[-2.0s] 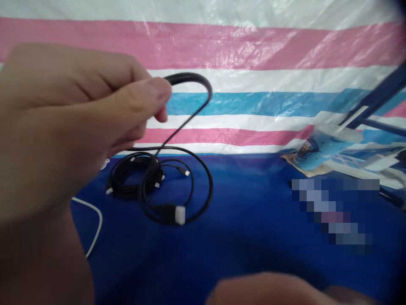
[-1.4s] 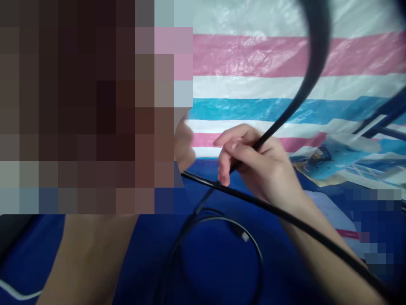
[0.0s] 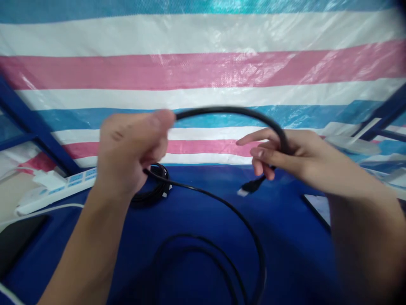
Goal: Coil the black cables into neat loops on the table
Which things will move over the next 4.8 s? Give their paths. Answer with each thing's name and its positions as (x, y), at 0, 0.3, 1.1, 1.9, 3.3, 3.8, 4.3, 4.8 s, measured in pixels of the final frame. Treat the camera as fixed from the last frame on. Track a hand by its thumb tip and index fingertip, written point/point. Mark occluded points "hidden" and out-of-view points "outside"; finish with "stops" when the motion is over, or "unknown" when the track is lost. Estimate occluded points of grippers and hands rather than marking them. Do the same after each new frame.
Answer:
black HDMI cable: (219, 197) (217, 205) (214, 190) (209, 192) (208, 210) (211, 212) (222, 182) (221, 155)
left hand: (185, 113)/(139, 156) (213, 148)/(188, 175) (171, 97)/(138, 146) (184, 117)/(191, 119) (224, 167)/(235, 173) (229, 174)/(207, 198) (217, 133)/(188, 169) (207, 110)/(188, 157)
right hand: (248, 150)/(236, 145) (261, 133)/(252, 140) (212, 199)/(201, 164) (225, 143)/(218, 143) (215, 154)/(214, 128) (219, 172)/(212, 178) (252, 125)/(248, 153) (262, 122)/(246, 133)

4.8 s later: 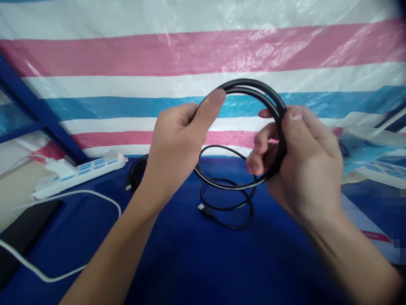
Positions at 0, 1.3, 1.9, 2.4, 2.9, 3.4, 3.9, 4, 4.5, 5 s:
black HDMI cable: (238, 144) (223, 133) (242, 138) (235, 176) (238, 156) (244, 174) (236, 142) (241, 147) (232, 139) (239, 127)
left hand: (227, 92)/(202, 145) (167, 108)/(177, 138) (214, 105)/(187, 136) (272, 187)/(244, 185) (224, 104)/(218, 128) (238, 174)/(248, 146) (223, 125)/(202, 134) (236, 140)/(219, 145) (206, 109)/(181, 131) (213, 119)/(190, 140)
right hand: (286, 107)/(266, 120) (239, 146)/(244, 129) (266, 116)/(262, 104) (240, 170)/(238, 180) (240, 141)/(237, 141) (251, 152)/(234, 155) (248, 130)/(248, 127) (247, 137)/(245, 136) (271, 124)/(242, 125) (252, 127)/(256, 116)

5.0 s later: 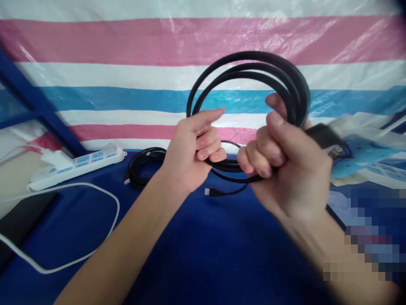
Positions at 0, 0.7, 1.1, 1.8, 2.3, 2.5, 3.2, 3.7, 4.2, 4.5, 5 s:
black HDMI cable: (247, 119) (245, 136) (245, 177) (279, 181) (246, 158) (242, 188) (233, 165) (237, 175) (239, 132) (239, 134) (235, 156)
left hand: (219, 111)/(193, 132) (245, 119)/(224, 139) (284, 166)/(253, 169) (277, 192)/(288, 139) (240, 144)/(236, 132) (258, 175)/(254, 166) (245, 145)/(240, 142) (257, 160)/(249, 169) (207, 110)/(188, 129) (227, 120)/(203, 137) (239, 134)/(218, 144)
right hand: (262, 120)/(268, 107) (248, 126)/(249, 126) (247, 160)/(236, 166) (263, 153)/(258, 150) (251, 139)/(253, 145) (239, 163)/(241, 164) (239, 152)/(238, 145) (258, 174)/(254, 177) (314, 94)/(262, 114) (248, 127)/(249, 125) (244, 132)/(243, 134)

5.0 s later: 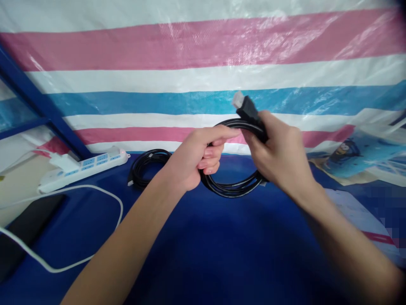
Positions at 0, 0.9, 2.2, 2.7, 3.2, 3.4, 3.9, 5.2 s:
black HDMI cable: (235, 157) (238, 141) (243, 151) (271, 174) (234, 166) (237, 154) (225, 147) (242, 170)
left hand: (237, 136)/(217, 145) (231, 111)/(202, 149) (235, 132)/(232, 139) (222, 114)/(273, 139) (231, 148)/(239, 136) (223, 141)/(226, 140) (217, 132)/(207, 139) (224, 173)/(220, 167)
right hand: (244, 133)/(243, 135) (243, 134)/(242, 127) (243, 137)/(253, 145) (264, 152)/(254, 154) (236, 149)/(227, 150) (241, 133)/(238, 139) (229, 139)/(231, 137) (242, 163)/(246, 162)

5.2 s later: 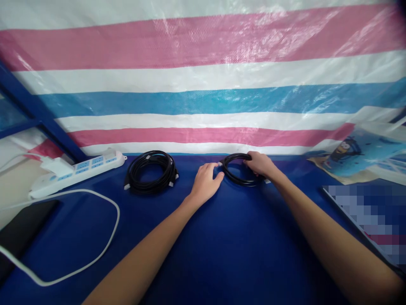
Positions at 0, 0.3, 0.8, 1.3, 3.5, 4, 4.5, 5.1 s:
black HDMI cable: hidden hidden hidden hidden hidden (156, 133) (202, 205) (220, 208)
left hand: (224, 173)/(220, 166) (224, 176)/(223, 170) (235, 190)/(241, 178) (243, 201)/(250, 184) unknown
right hand: (242, 162)/(246, 160) (243, 162)/(245, 156) (245, 160)/(245, 153) (250, 165)/(249, 157) (205, 187)/(206, 163) (240, 258)/(206, 246) outside (256, 112)/(249, 119)

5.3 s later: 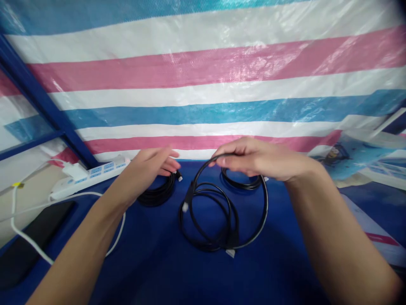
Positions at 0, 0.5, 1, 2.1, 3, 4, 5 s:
black HDMI cable: (222, 203) (194, 142) (213, 126) (223, 187) (242, 173) (224, 163) (197, 122)
left hand: (178, 153)/(182, 167) (140, 71)/(140, 112) (168, 80)/(175, 97) (247, 139)/(243, 144) (247, 122)/(226, 157) (204, 104)/(212, 134) (162, 109)/(166, 118)
right hand: (215, 162)/(212, 168) (216, 127)/(211, 120) (210, 137)/(206, 134) (219, 159)/(206, 160) (239, 138)/(226, 131) (235, 117)/(230, 124) (257, 109)/(217, 116)

